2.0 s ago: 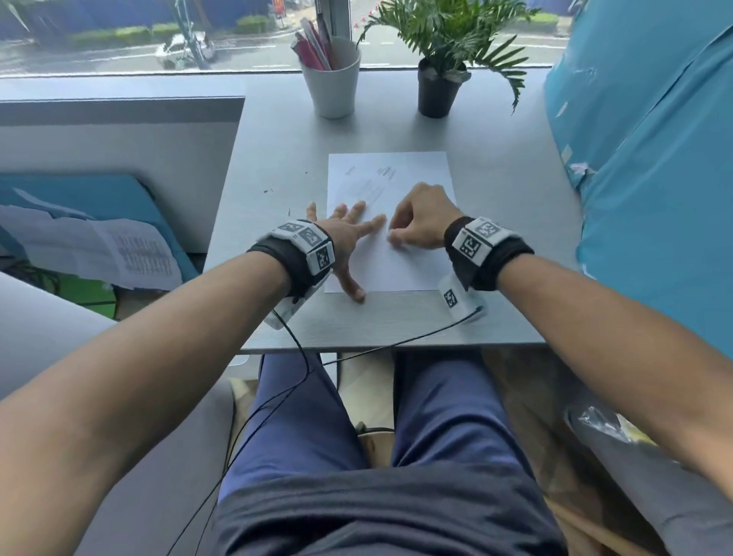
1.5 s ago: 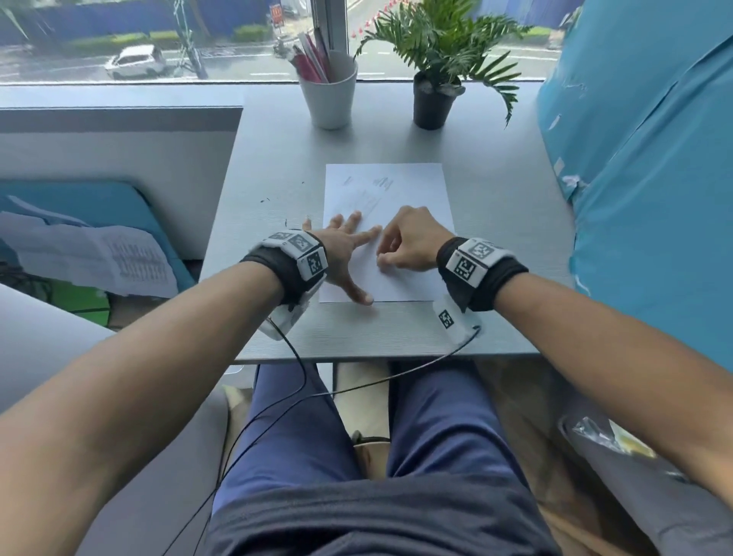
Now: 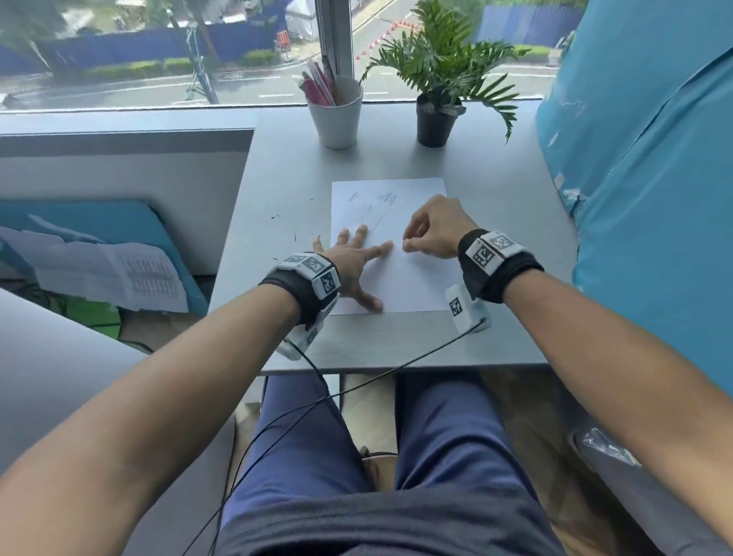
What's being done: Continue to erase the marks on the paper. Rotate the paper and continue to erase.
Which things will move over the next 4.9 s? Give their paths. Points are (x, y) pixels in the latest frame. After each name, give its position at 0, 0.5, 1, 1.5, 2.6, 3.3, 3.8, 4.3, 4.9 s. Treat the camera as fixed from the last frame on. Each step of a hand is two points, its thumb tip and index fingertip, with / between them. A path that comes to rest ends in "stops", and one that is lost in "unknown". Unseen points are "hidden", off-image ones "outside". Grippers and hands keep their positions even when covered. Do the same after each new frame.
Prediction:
white sheet of paper: (392, 242) (394, 243) (398, 247) (413, 249) (388, 247) stops
small white eraser: (407, 249) (421, 264) (434, 261) (413, 261) (403, 282) (417, 270) (418, 272) (409, 278) (416, 260)
left hand: (381, 312)/(390, 242) (414, 342)/(426, 284) (360, 291)/(347, 237) (379, 297)/(378, 270) (389, 306)/(404, 247) stops
right hand: (407, 247)/(408, 242) (419, 264)/(423, 260) (435, 260)/(434, 260) (416, 259)/(412, 257) (407, 282)/(407, 276) (418, 270)/(417, 268) (420, 269)/(418, 269) (414, 273)/(413, 274) (417, 260)/(416, 261)

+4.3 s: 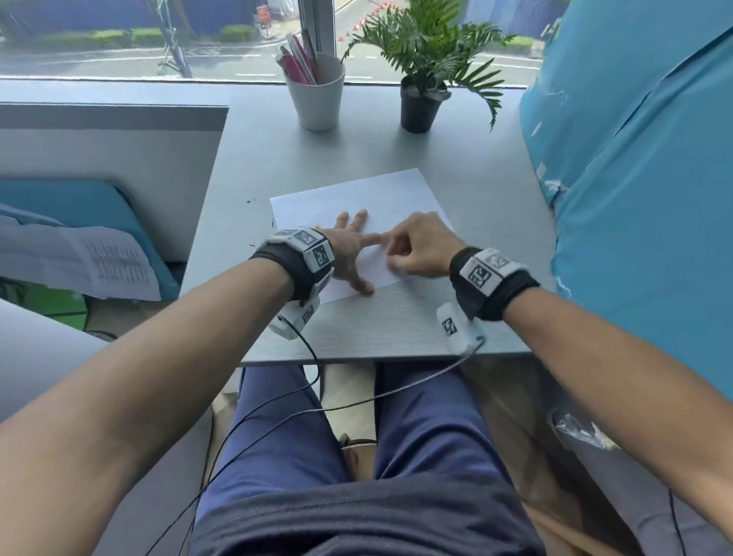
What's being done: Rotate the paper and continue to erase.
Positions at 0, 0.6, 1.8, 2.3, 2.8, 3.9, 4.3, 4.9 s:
small white eraser: (391, 266) (398, 248) (421, 239) (409, 237) (383, 247) (359, 283) (379, 244) (378, 241)
left hand: (372, 295)/(389, 234) (373, 294)/(389, 232) (374, 293)/(383, 228) (357, 294)/(370, 231) (355, 301)/(368, 230) stops
right hand: (396, 261)/(395, 262) (399, 248)/(398, 248) (423, 235)/(424, 234) (410, 233)/(410, 232) (381, 245)/(379, 245) (365, 275)/(363, 278) (380, 242)/(379, 242) (379, 239)/(378, 239)

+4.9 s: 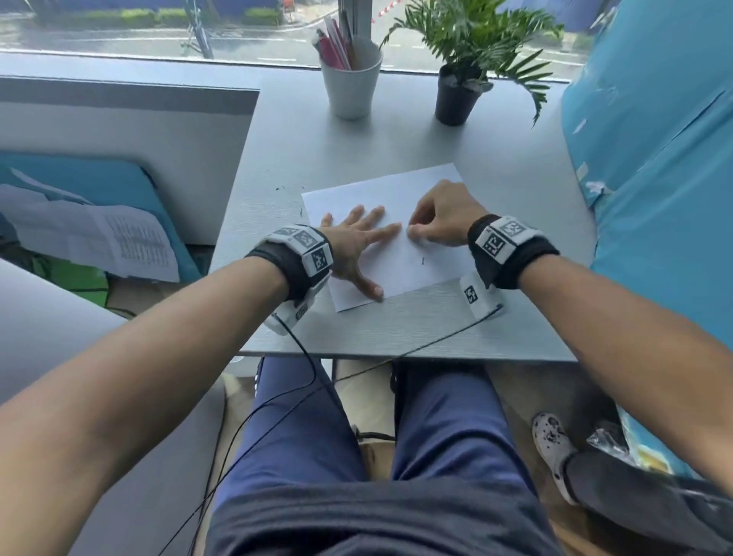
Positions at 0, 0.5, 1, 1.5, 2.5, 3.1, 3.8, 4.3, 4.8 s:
small white eraser: (410, 236) (382, 278) (391, 263) (406, 233) (379, 270) (373, 278) (391, 238) (372, 273) (373, 260)
left hand: (381, 301)/(397, 223) (381, 301)/(396, 223) (382, 301)/(396, 221) (382, 301)/(397, 222) (380, 302)/(392, 215) (379, 305)/(391, 216) (382, 304)/(386, 211) (382, 303)/(380, 207) (384, 302)/(378, 205)
right hand: (411, 234)/(410, 234) (388, 271)/(388, 275) (394, 257)/(398, 262) (408, 228)/(408, 232) (382, 268)/(392, 273) (379, 275)/(389, 281) (391, 236)/(401, 239) (378, 269)/(388, 274) (381, 254)/(392, 260)

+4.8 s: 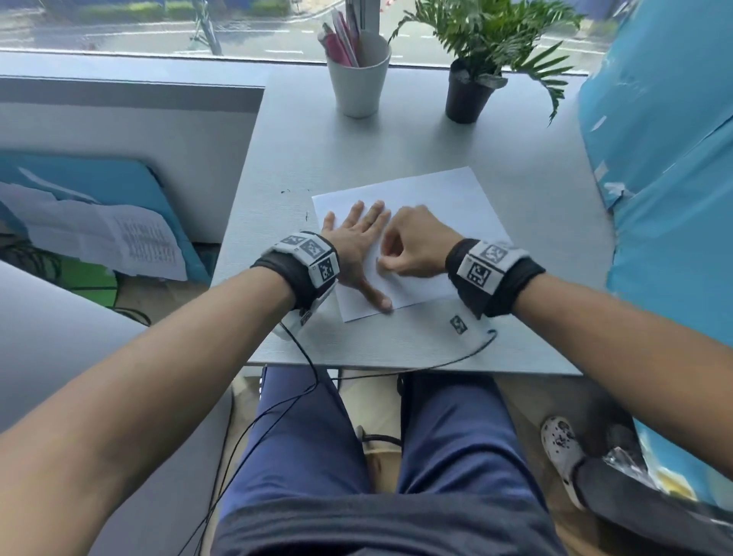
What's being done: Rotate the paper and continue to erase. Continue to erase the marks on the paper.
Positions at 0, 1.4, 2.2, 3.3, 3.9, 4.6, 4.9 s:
small white eraser: (380, 268) (456, 248) (459, 248) (375, 242) (370, 266) (379, 233) (376, 238)
left hand: (391, 312)/(385, 210) (396, 276)/(388, 213) (441, 339)/(445, 277) (372, 308)/(363, 221) stops
right hand: (389, 262)/(400, 269) (457, 240)/(460, 238) (461, 244)/(462, 241) (375, 239)/(378, 236) (373, 261)/(376, 261) (379, 233)/(385, 232) (377, 235)/(386, 236)

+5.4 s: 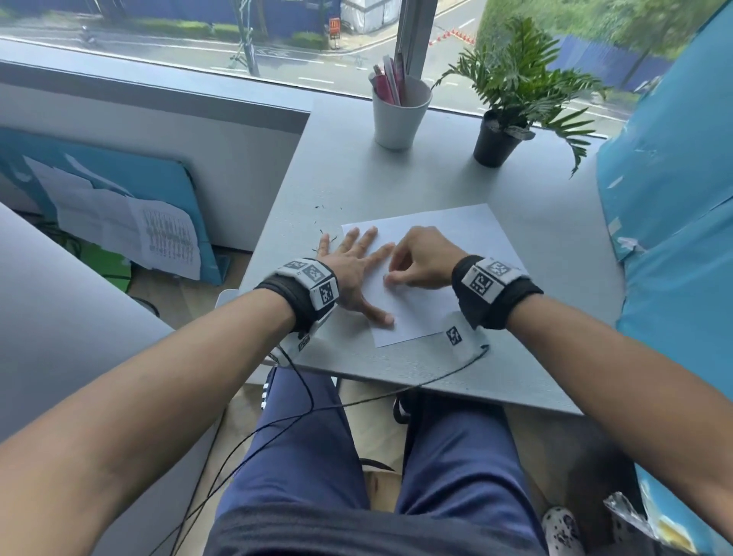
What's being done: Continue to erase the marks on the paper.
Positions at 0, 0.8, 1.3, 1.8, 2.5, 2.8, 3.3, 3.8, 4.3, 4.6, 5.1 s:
small white eraser: (387, 281) (380, 291) (388, 269) (390, 255) (423, 251) (468, 284) (469, 280) (402, 302) (387, 318) (398, 304) (403, 300)
left hand: (394, 325)/(390, 242) (394, 326)/(388, 241) (395, 325)/(387, 240) (394, 325)/(381, 237) (392, 324)/(385, 239) (382, 293)/(365, 233) (418, 346)/(428, 295) (387, 337)/(392, 252) stops
right hand: (391, 279)/(398, 281) (387, 285)/(396, 289) (391, 267)/(399, 271) (393, 254)/(398, 256) (421, 249)/(427, 250) (469, 279)/(473, 278) (469, 274)/(471, 272) (405, 297)/(406, 294) (388, 311)/(394, 310) (398, 302)/(402, 301) (403, 298)/(406, 298)

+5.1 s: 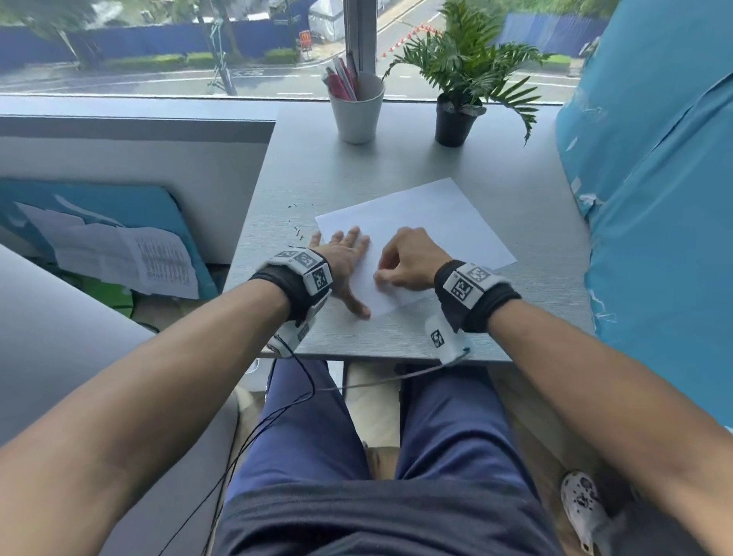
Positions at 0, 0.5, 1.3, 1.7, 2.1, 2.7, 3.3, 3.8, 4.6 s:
small white eraser: (377, 280) (379, 281) (387, 277) (384, 291) (394, 269) (426, 257) (427, 260) (390, 294) (409, 264)
left hand: (370, 318)/(364, 233) (368, 320)/(379, 233) (370, 319)/(379, 233) (371, 319)/(380, 233) (370, 319)/(380, 234) (405, 318)/(417, 270) (388, 309)/(396, 252) (385, 311)/(389, 244) (386, 306)/(388, 243)
right hand: (376, 278)/(380, 278) (379, 282)/(384, 282) (387, 276)/(389, 276) (384, 286)/(388, 286) (394, 264)/(400, 264) (426, 251)/(426, 251) (428, 253)/(427, 251) (389, 291)/(391, 286) (406, 266)/(410, 264)

